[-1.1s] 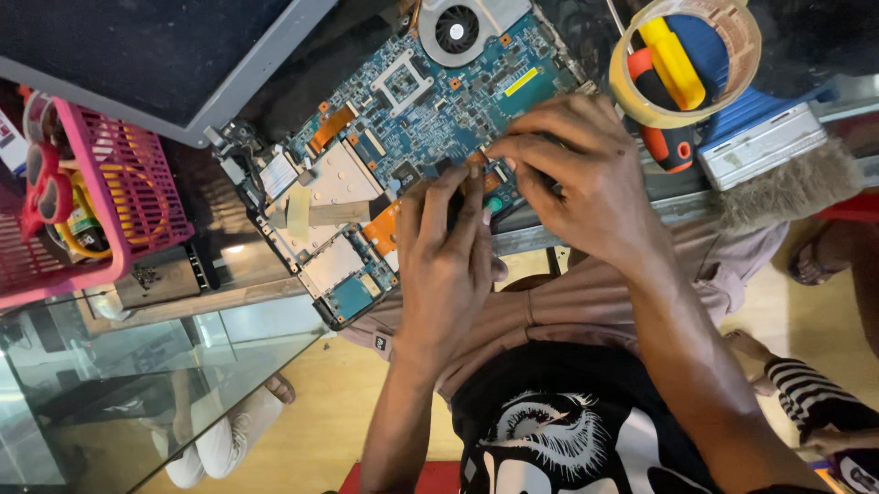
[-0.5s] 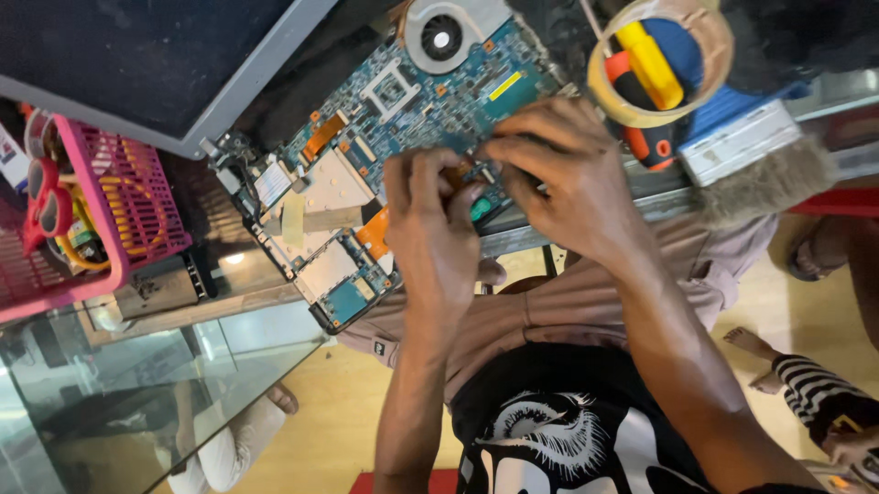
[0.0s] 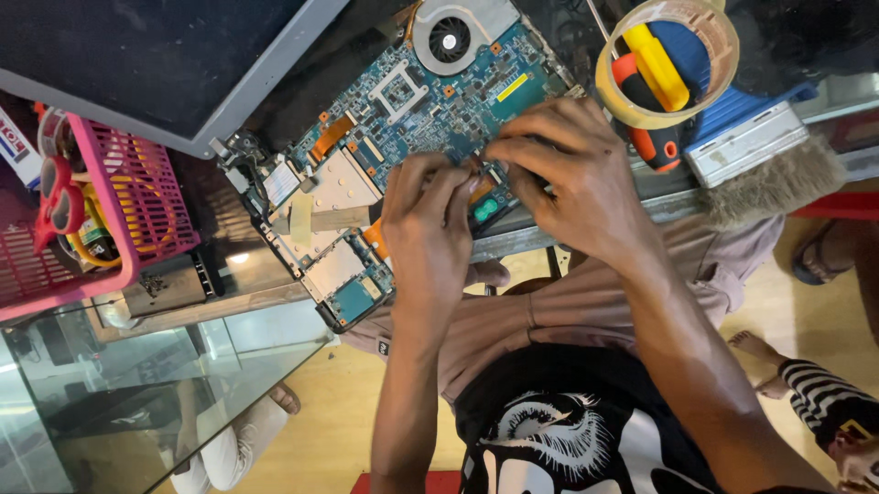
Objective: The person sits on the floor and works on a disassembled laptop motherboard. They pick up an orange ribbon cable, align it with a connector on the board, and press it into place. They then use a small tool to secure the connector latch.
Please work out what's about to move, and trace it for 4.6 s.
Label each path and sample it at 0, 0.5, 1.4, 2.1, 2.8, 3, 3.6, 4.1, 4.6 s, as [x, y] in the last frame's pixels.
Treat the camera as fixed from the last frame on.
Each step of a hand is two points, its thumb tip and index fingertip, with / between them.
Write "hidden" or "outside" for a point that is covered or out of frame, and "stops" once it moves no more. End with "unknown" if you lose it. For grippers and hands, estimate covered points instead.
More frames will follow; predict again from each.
orange ribbon cable: [379, 235] [387, 224] stops
left hand: [473, 176]/[469, 177] [463, 174]/[470, 183] [459, 179]/[470, 173] [452, 195]/[469, 187] [459, 188]/[473, 176] [462, 189]/[468, 183] [467, 184]/[463, 180] [462, 188]/[457, 187] [460, 188]/[455, 190]
right hand: [505, 158]/[489, 152] [497, 159]/[484, 145] [491, 153]/[467, 140] [502, 181]/[471, 140] [496, 186]/[484, 164] [497, 188]/[484, 169] [500, 192]/[486, 168] [489, 164]/[468, 138] [482, 176]/[460, 134]

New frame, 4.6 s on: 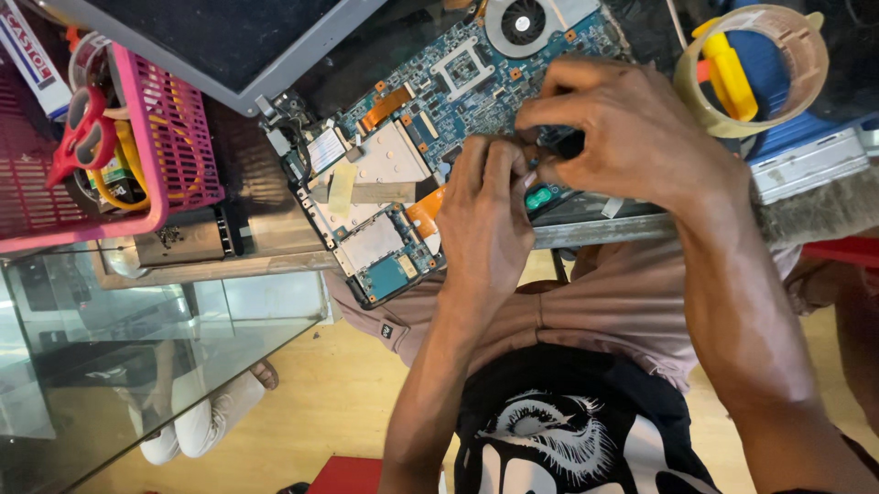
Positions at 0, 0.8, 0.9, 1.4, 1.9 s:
orange ribbon cable: [437, 203] [472, 183] [469, 187] stops
left hand: [515, 177]/[514, 177] [452, 244]/[460, 197] [454, 245]/[462, 197] [465, 242]/[469, 200] [440, 233]/[429, 190]
right hand: [537, 168]/[521, 123] [575, 131]/[553, 128] [575, 132]/[554, 128] [523, 194]/[498, 181] [534, 182]/[531, 152]

